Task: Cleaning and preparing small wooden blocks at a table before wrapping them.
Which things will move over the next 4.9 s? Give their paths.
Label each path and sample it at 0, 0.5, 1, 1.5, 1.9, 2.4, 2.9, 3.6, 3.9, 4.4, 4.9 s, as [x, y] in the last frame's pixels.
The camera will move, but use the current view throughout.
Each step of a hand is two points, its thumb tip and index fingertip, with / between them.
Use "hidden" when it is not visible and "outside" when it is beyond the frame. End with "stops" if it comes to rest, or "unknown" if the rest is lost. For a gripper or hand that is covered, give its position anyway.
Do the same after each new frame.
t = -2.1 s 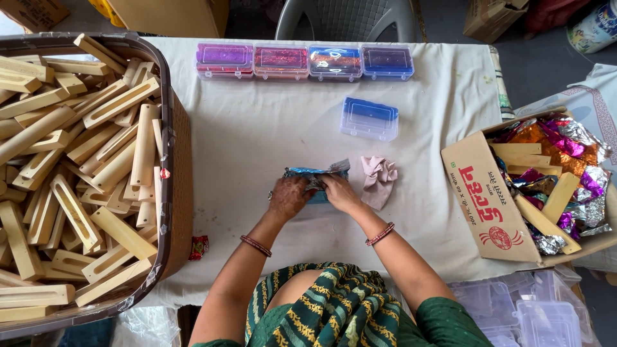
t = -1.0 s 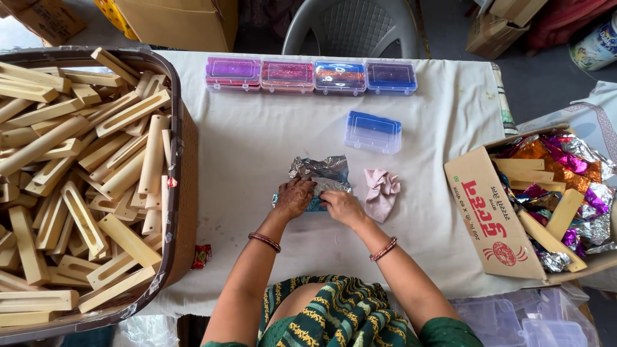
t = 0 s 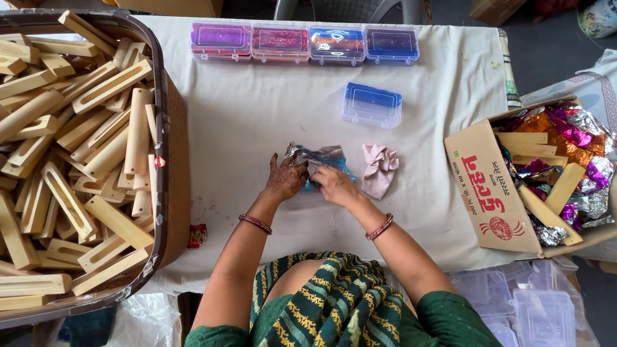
left hand: [303, 176]/[307, 169] [309, 181]/[311, 173] [303, 158]/[291, 144] [301, 140]/[300, 133] [309, 154]/[299, 152] [309, 136]/[303, 126] [308, 144]/[306, 141] [305, 137]/[304, 138] [305, 138]/[304, 137] [306, 141]/[312, 134] [308, 138]/[308, 133]
right hand: [320, 189]/[314, 180] [318, 179]/[314, 175] [320, 177]/[316, 166] [322, 179]/[315, 169] [320, 180]/[315, 163] [320, 175]/[316, 159] [318, 171]/[313, 150] stops

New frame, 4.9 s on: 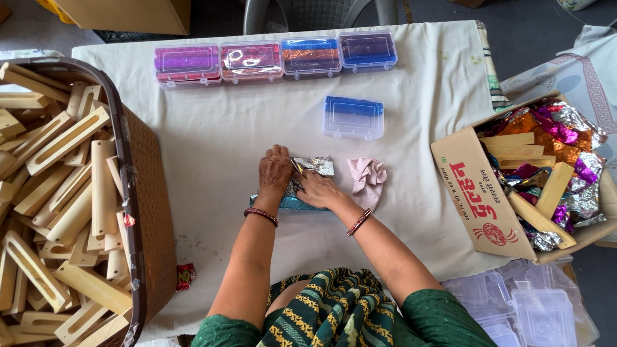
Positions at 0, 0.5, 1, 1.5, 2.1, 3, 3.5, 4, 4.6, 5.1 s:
left hand: [285, 160]/[284, 154] [303, 191]/[293, 195] [297, 201]/[294, 195] [294, 188]/[294, 177] [294, 190]/[289, 186] [293, 188]/[291, 183] [291, 189]/[286, 190] [292, 184]/[273, 162] [291, 189]/[284, 185] [293, 188]/[285, 185]
right hand: [299, 193]/[292, 171] [302, 186]/[292, 168] [305, 210]/[301, 195] [304, 210]/[301, 199] [305, 199]/[309, 179] [302, 184]/[298, 176] [311, 174]/[313, 170] [312, 186]/[311, 167] [317, 183]/[319, 165] [321, 182]/[326, 169]

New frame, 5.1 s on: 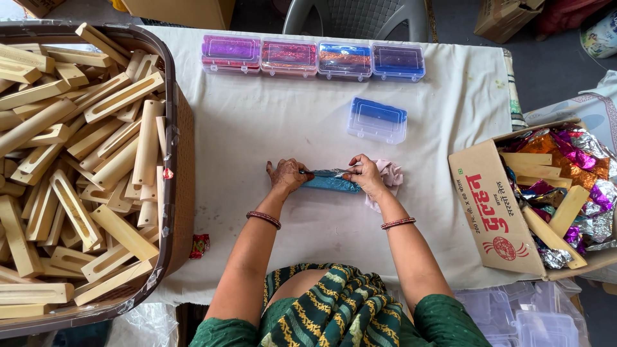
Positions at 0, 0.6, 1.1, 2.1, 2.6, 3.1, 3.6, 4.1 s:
blue and silver foil wrapper: [326, 180] [323, 183] [319, 181] [309, 193] [324, 200] [326, 198] [332, 189] [402, 188]
left hand: [315, 177]/[308, 175] [311, 180]/[308, 177] [303, 188]/[304, 175] [295, 185]/[284, 198] [304, 197]/[295, 180] [296, 201]/[302, 182] [313, 194]/[322, 178] [367, 146]/[363, 137]
right hand: [343, 175]/[349, 164] [338, 185]/[339, 180] [341, 190]/[337, 179] [329, 195]/[323, 189] [326, 205]/[326, 203] [328, 203]/[325, 198] [343, 203]/[340, 195] [404, 190]/[411, 187]

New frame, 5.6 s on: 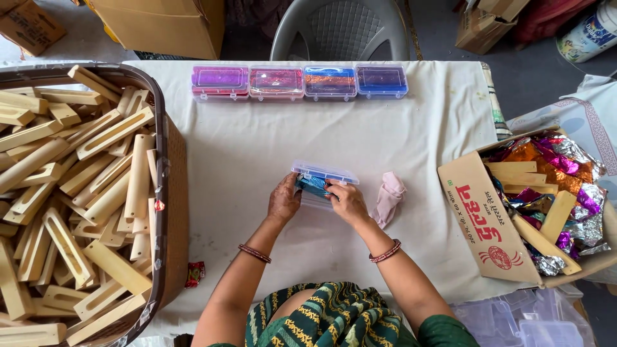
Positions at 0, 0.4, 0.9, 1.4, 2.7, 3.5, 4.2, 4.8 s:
blue and silver foil wrapper: [314, 185] [323, 196] [325, 195] [327, 195] [326, 196] [327, 197] [330, 200] [330, 193]
left hand: [300, 192]/[296, 168] [299, 190]/[304, 174] [297, 188]/[302, 178] [299, 201]/[302, 182] [301, 189]/[306, 180] [296, 193]/[298, 193] [301, 192]/[304, 186] [300, 191]/[303, 186]
right hand: [329, 195]/[328, 190] [330, 193]/[326, 188] [336, 206]/[335, 182] [338, 203]/[339, 186] [348, 201]/[343, 184] [349, 191]/[347, 187] [348, 192]/[351, 189] [353, 190]/[352, 185]

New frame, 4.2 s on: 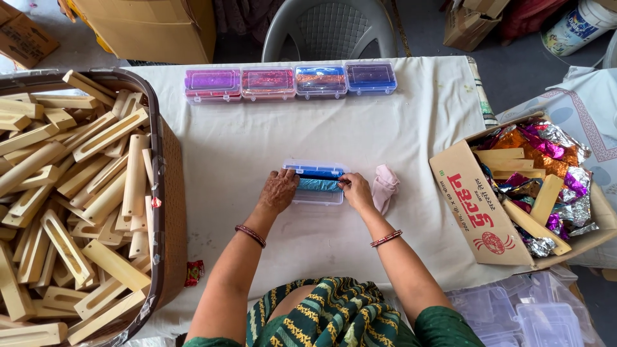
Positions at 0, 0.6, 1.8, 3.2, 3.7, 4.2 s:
blue and silver foil wrapper: [316, 185] [316, 179] [346, 132] [373, 109] stops
clear plastic box with blue contents: [314, 182] [315, 180] [346, 131] [373, 109] stops
rounded wooden block: hidden hidden hidden [41, 216] [123, 215] [85, 195]
left hand: [291, 185]/[294, 179] [290, 185]/[293, 180] [288, 218]/[282, 207] [48, 239]/[17, 209] [129, 239]/[114, 234] [105, 219]/[74, 207]
right hand: [338, 183]/[341, 180] [343, 180]/[342, 176] [348, 156]/[333, 144] unknown

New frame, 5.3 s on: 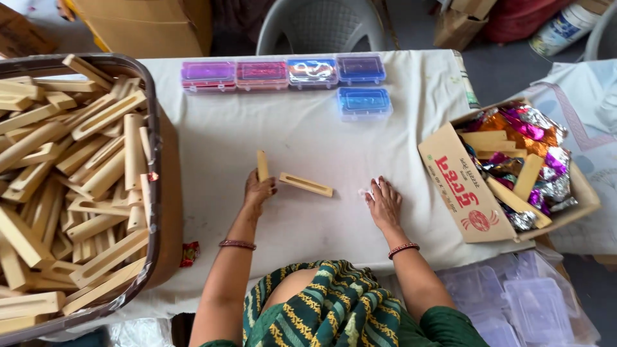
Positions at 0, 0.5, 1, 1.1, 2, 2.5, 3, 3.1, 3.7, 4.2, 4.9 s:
pale pink cloth: [374, 196] [330, 176] [315, 179] [331, 172] [300, 189] [287, 200] [300, 187] [295, 190] stops
rounded wooden block: [263, 170] [293, 183] [301, 195] [305, 193] [304, 192] [300, 190] [304, 192] [306, 189] [304, 193] [301, 193] [309, 190]
slotted wooden block: [307, 185] [321, 171] [326, 152] stops
left hand: [276, 179]/[267, 171] [281, 189]/[283, 180] [265, 180]/[290, 193] [266, 180]/[295, 193] [259, 183]/[286, 191] [259, 183]/[278, 191] [263, 182]/[290, 193] [262, 180]/[284, 192] [260, 181]/[282, 191] [254, 183]/[276, 195] [269, 178]/[288, 194]
right hand: [365, 197]/[375, 181] [329, 184]/[321, 173] [310, 186]/[301, 174] [318, 178]/[315, 170] [284, 210]/[281, 195] [280, 213]/[273, 190] [299, 192]/[290, 178] [284, 208]/[277, 188] [285, 213]/[279, 197] [299, 195]/[286, 188] [303, 207]/[284, 191]

